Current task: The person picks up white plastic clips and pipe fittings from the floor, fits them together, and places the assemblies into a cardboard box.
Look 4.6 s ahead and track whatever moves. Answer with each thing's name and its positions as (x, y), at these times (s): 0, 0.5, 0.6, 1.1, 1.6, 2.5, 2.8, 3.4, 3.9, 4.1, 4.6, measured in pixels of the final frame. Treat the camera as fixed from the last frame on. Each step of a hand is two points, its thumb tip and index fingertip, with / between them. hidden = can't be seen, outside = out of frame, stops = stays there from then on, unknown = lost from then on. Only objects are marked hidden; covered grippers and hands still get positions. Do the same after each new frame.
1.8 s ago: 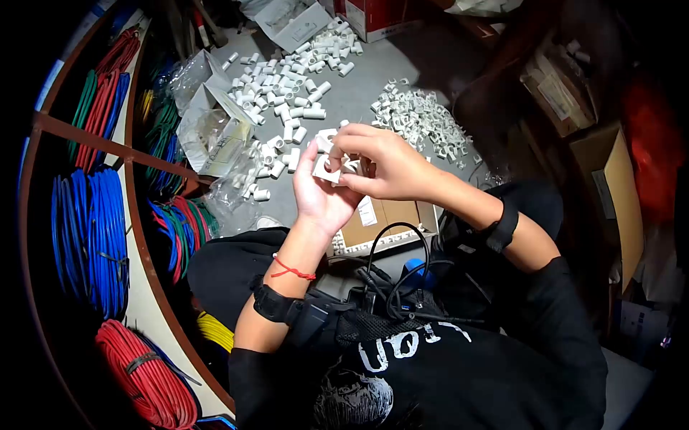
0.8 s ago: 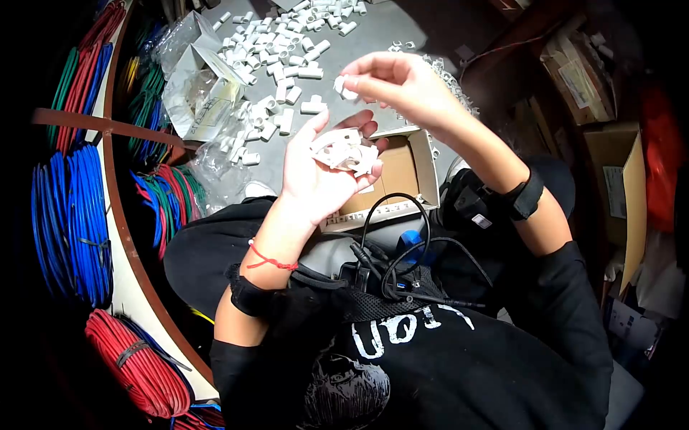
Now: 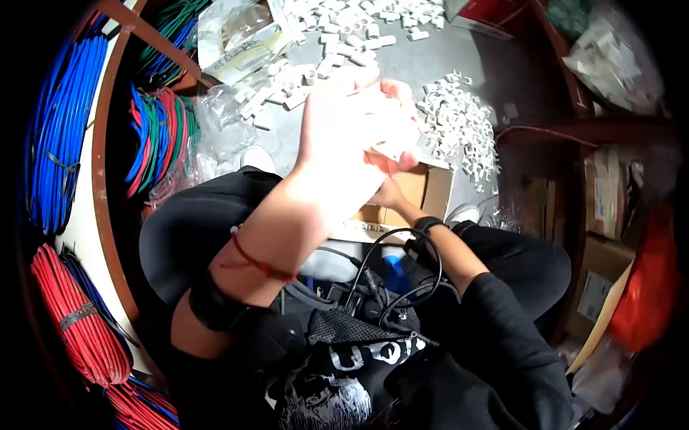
handful of white plastic clips: (379, 127) (368, 114) (365, 113) (357, 115) (357, 117) (361, 118) (369, 109) (437, 143) (438, 169) (432, 163) (423, 169)
left hand: (371, 65)/(387, 96) (356, 66)/(374, 91) (353, 66)/(374, 91) (364, 97)/(359, 97) (348, 72)/(371, 94) (352, 72)/(372, 98) (352, 63)/(398, 74) (429, 101)/(480, 111) (423, 122)/(463, 147) (419, 124)/(457, 139) (419, 125)/(451, 151)
right hand: (368, 191)/(366, 188) (353, 201)/(358, 188) (351, 198)/(357, 186) (345, 185)/(346, 178) (343, 197)/(346, 199) (336, 201)/(340, 196) (340, 199)/(344, 201) (473, 194)/(483, 158) (476, 213)/(488, 180) (482, 204)/(493, 172) (486, 202)/(497, 171)

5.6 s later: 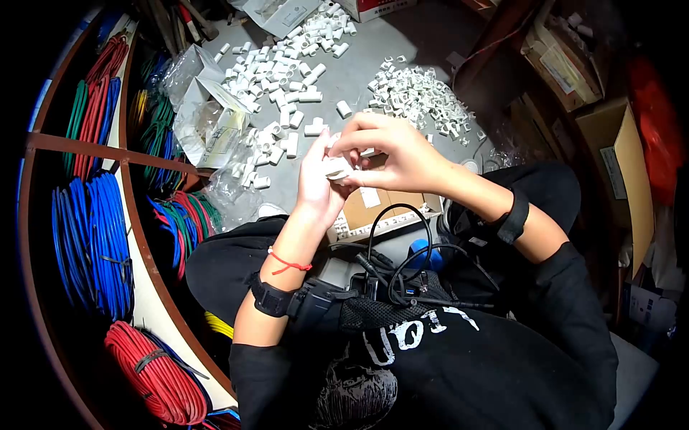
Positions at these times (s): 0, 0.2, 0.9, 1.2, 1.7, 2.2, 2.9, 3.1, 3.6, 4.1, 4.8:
handful of white plastic clips: (338, 164) (339, 165) (332, 158) (334, 152) (323, 156) (327, 159) (329, 160) (329, 161) (292, 152) (245, 148) hidden
white plastic pipe clip: hidden hidden (351, 137) (362, 126) (372, 113) (370, 111) (367, 106) (366, 111) (357, 167) (347, 201) (350, 206)
white plastic pipe clip: hidden hidden hidden hidden (337, 124) (344, 126) (347, 125) (347, 126) (305, 104) (247, 100) hidden
left hand: (322, 129)/(350, 142) (323, 131)/(351, 141) (313, 121)/(336, 132) (343, 128)/(348, 130) (318, 123)/(326, 123) (334, 127)/(339, 131) (333, 126)/(341, 127) (332, 127)/(342, 127) (285, 111)/(299, 111) (227, 117)/(243, 106) unknown
right hand: (354, 177)/(341, 153) (353, 180)/(340, 156) (361, 151)/(350, 122) (367, 138)/(356, 112) (373, 124)/(372, 97) (371, 128)/(365, 96) (373, 118)/(370, 91) (373, 124)/(368, 97) (361, 176)/(356, 163) (352, 210)/(345, 199) (351, 212)/(356, 200)

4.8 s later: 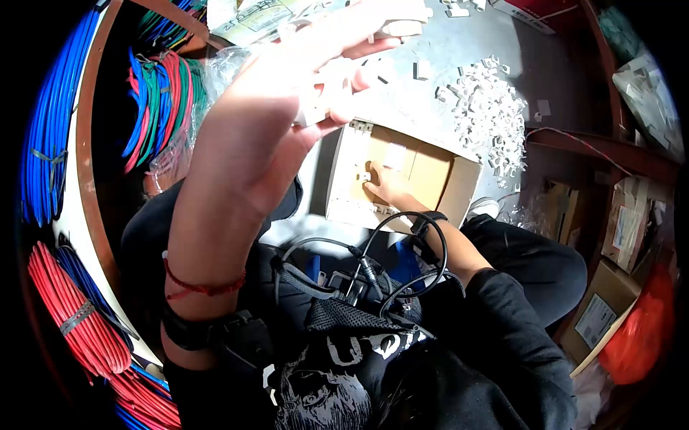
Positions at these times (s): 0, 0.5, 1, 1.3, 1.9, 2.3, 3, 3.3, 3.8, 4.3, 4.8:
handful of white plastic clips: hidden hidden hidden hidden hidden (393, 127) (458, 184) (461, 176) (440, 153) (456, 153) (385, 107)
white plastic pipe clip: hidden hidden hidden hidden hidden (480, 74) (514, 188) (513, 186) (484, 176) (388, 192) (357, 191)
right hand: (365, 184)/(376, 173) (353, 190)/(363, 190) (354, 181)/(362, 186) (354, 179)/(363, 179) (354, 175)/(364, 173) (378, 140)/(382, 152) (519, 214)/(519, 192) (516, 204)/(513, 193) (476, 195)/(475, 188) (387, 193)/(393, 192) (353, 186)/(357, 194)

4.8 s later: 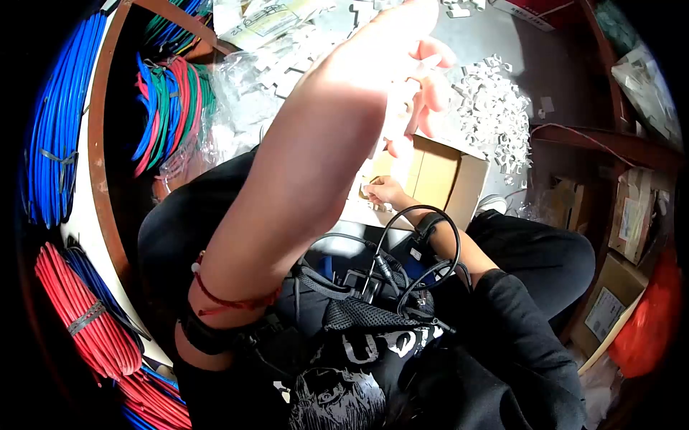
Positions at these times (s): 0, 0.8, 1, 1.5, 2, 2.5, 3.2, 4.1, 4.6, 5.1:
handful of white plastic clips: (404, 102) (398, 111) (397, 109) (393, 111) (393, 113) (392, 113) (413, 117) (406, 133) (398, 132) (440, 151)
left hand: (415, 37)/(440, 44) (395, 56)/(420, 46) (399, 56)/(418, 43) (391, 75)/(408, 53) (385, 83)/(399, 53) (384, 91)/(399, 56) (424, 100)/(426, 54) (418, 107)/(432, 83) (411, 57)/(428, 75) (469, 109)/(485, 101)
right hand: (363, 186)/(368, 194) (363, 180)/(370, 185) (363, 183)/(370, 186) (362, 183)/(368, 187) (362, 184)/(366, 188) (365, 185)/(365, 188) (377, 173)/(373, 180) (367, 183)/(364, 189) (367, 183)/(363, 188) (379, 173)/(384, 180)

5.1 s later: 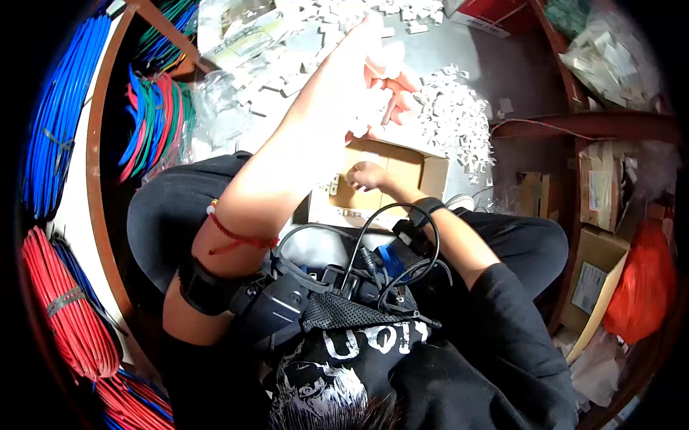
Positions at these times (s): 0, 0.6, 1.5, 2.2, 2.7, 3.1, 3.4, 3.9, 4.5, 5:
handful of white plastic clips: (375, 105) (449, 176) (438, 131) (368, 116) (310, 108) (300, 106) (304, 110) (304, 117) (306, 118) (311, 116)
white plastic pipe clip: hidden (472, 169) (483, 130) (368, 187) (339, 202) (335, 201) hidden hidden hidden hidden
left hand: (391, 70)/(405, 66) (508, 146)/(470, 177) (481, 136)/(462, 134) (420, 72)/(429, 58) (330, 55)/(349, 52) (308, 65)/(329, 57) (307, 73)/(328, 60) (301, 87)/(337, 67) (274, 93)/(294, 85) (289, 102)/(297, 103)
right hand: (346, 176)/(350, 183) (472, 182)/(473, 145) (487, 152)/(482, 115) (367, 182)/(366, 182) (337, 202)/(343, 204) (333, 201)/(338, 204) (334, 204)/(336, 205) (332, 202)/(335, 206) (329, 198)/(332, 202) (331, 202)/(337, 201)

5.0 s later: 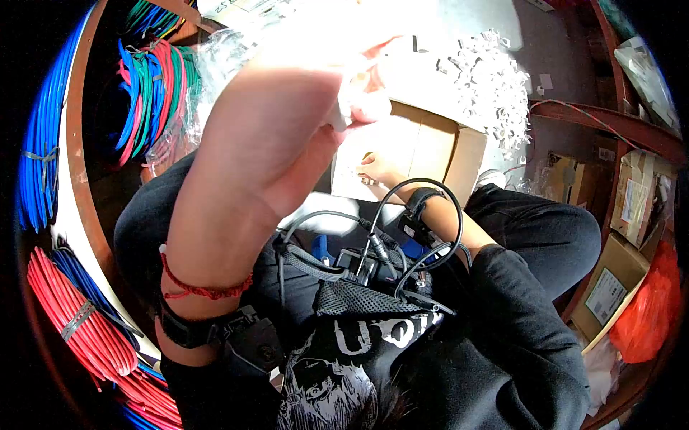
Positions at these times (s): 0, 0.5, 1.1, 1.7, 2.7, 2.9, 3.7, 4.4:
handful of white plastic clips: (347, 99) (353, 98) (369, 90) (550, 169) (526, 140) (529, 144) (554, 142) (551, 160)
white plastic pipe clip: hidden hidden hidden (594, 148) (582, 170) (569, 165) (586, 165) (566, 164)
left hand: (312, 77)/(324, 79) (313, 82)/(324, 81) (337, 28)/(394, 29) (574, 122)/(588, 123) (538, 118)/(536, 111) (540, 142)/(539, 109) (556, 171)/(560, 148) (551, 182)/(555, 161)
right hand: (355, 170)/(362, 168) (356, 165)/(362, 159) (371, 145)/(366, 137) (610, 147)/(603, 128) (592, 184)/(576, 158) (572, 185)/(569, 148) (586, 187)/(584, 146) (568, 181)/(565, 170)

